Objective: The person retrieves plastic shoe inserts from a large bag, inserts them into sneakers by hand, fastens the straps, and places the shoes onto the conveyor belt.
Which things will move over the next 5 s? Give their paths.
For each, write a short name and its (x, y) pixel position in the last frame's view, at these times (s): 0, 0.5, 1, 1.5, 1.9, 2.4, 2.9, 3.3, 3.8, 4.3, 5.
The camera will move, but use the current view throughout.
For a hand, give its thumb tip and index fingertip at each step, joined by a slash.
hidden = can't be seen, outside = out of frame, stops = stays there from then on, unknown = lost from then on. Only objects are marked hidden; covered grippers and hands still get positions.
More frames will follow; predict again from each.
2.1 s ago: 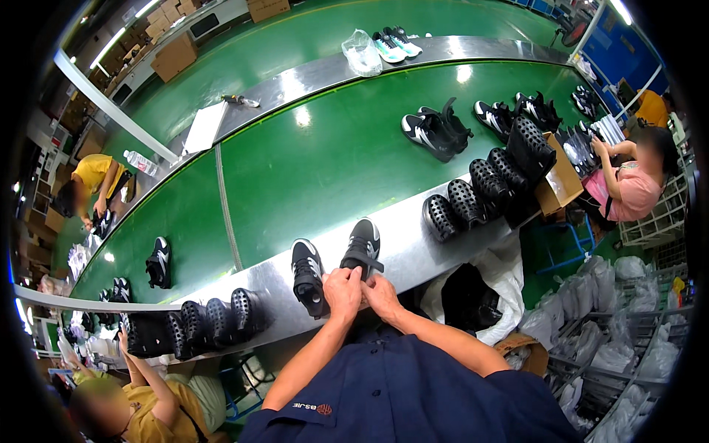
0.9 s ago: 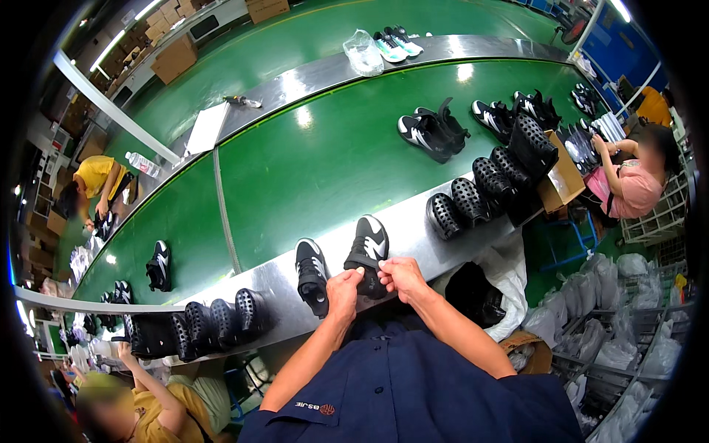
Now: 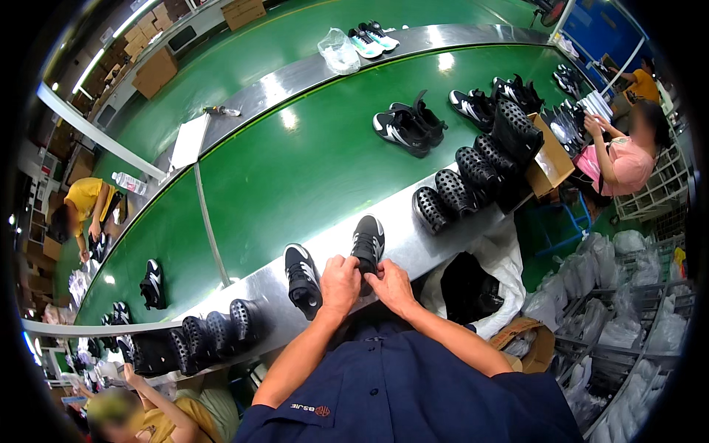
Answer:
black and white strap sneaker: (302, 280) (302, 280) (302, 280) (302, 280) (298, 280) (273, 251) (229, 249) stops
black and white strap sneaker: (367, 249) (350, 252) (355, 251) (352, 258) (326, 268) (297, 239) (249, 235) stops
black and white strap sneaker: (400, 133) (400, 133) (400, 133) (400, 133) (400, 133) (400, 133) (400, 133) (351, 152) (315, 280) (318, 288) (310, 278)
black and white strap sneaker: (421, 122) (421, 122) (421, 122) (421, 122) (421, 122) (421, 122) (421, 122) (386, 140) (337, 260) (341, 263) (361, 247)
left hand: (354, 270)/(354, 264) (363, 288)/(353, 273) (352, 295)/(353, 289) (362, 304)/(359, 288) (325, 318)/(326, 302) (316, 270)/(301, 267) (288, 325)/(284, 318) (309, 361)/(304, 356) (316, 295)/(299, 279) (332, 270)/(316, 253) (358, 260)/(356, 246)
right hand: (369, 275)/(381, 270) (370, 279)/(367, 275) (360, 283)/(368, 261) (372, 274)/(377, 261) (347, 283)/(341, 264) (373, 266)/(374, 252) (417, 170)/(406, 147) (377, 174)/(381, 172) (365, 284)/(369, 265) (448, 217)/(465, 211) (370, 273)/(378, 267)

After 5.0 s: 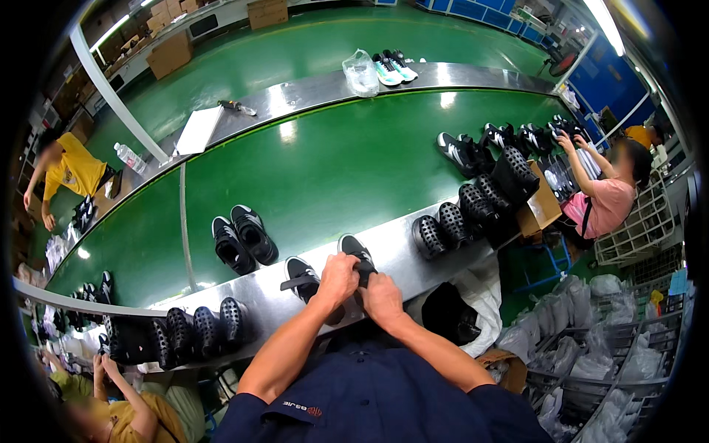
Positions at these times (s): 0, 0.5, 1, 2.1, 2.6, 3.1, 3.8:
black and white strap sneaker: (309, 287) (309, 287) (324, 280) (319, 275) (324, 274) (321, 268) (318, 276)
black and white strap sneaker: (360, 264) (358, 266) (356, 276) (351, 275) (351, 275) (351, 275) (345, 267)
black perforated plastic shoe insert: hidden hidden hidden (326, 323) (335, 300) hidden hidden
left hand: (356, 276)/(355, 262) (354, 291)/(342, 274) (325, 305)/(311, 292) (328, 301)/(324, 295) (322, 278)/(314, 271) (323, 284)/(323, 279) (321, 306)/(306, 289)
right hand: (365, 289)/(373, 285) (375, 282)/(379, 275) (376, 294)/(388, 287) (338, 336)/(343, 325) (353, 306)/(364, 300) (334, 295)/(336, 293) (360, 280)/(364, 279)

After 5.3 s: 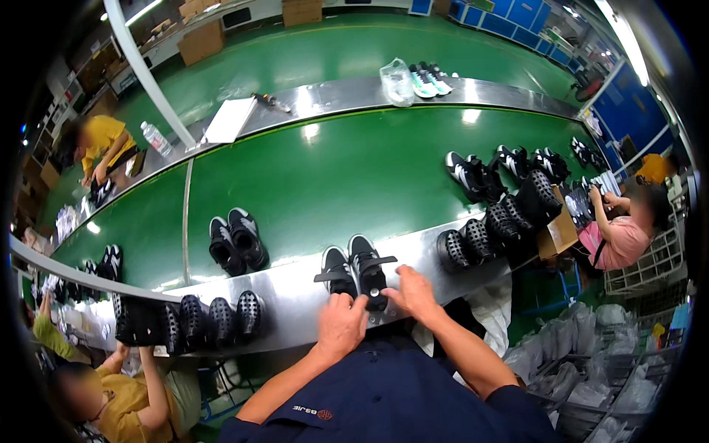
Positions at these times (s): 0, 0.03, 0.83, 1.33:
black and white strap sneaker: (339, 276) (338, 276) (294, 214) (293, 232)
black and white strap sneaker: (368, 270) (367, 270) (327, 213) (319, 221)
left hand: (362, 317)/(359, 299) (367, 319)/(371, 300) (328, 240)/(322, 225) (367, 299)/(357, 276)
right hand: (384, 292)/(398, 274) (380, 290)/(395, 273) (398, 314)/(401, 308) (458, 200)/(473, 199)

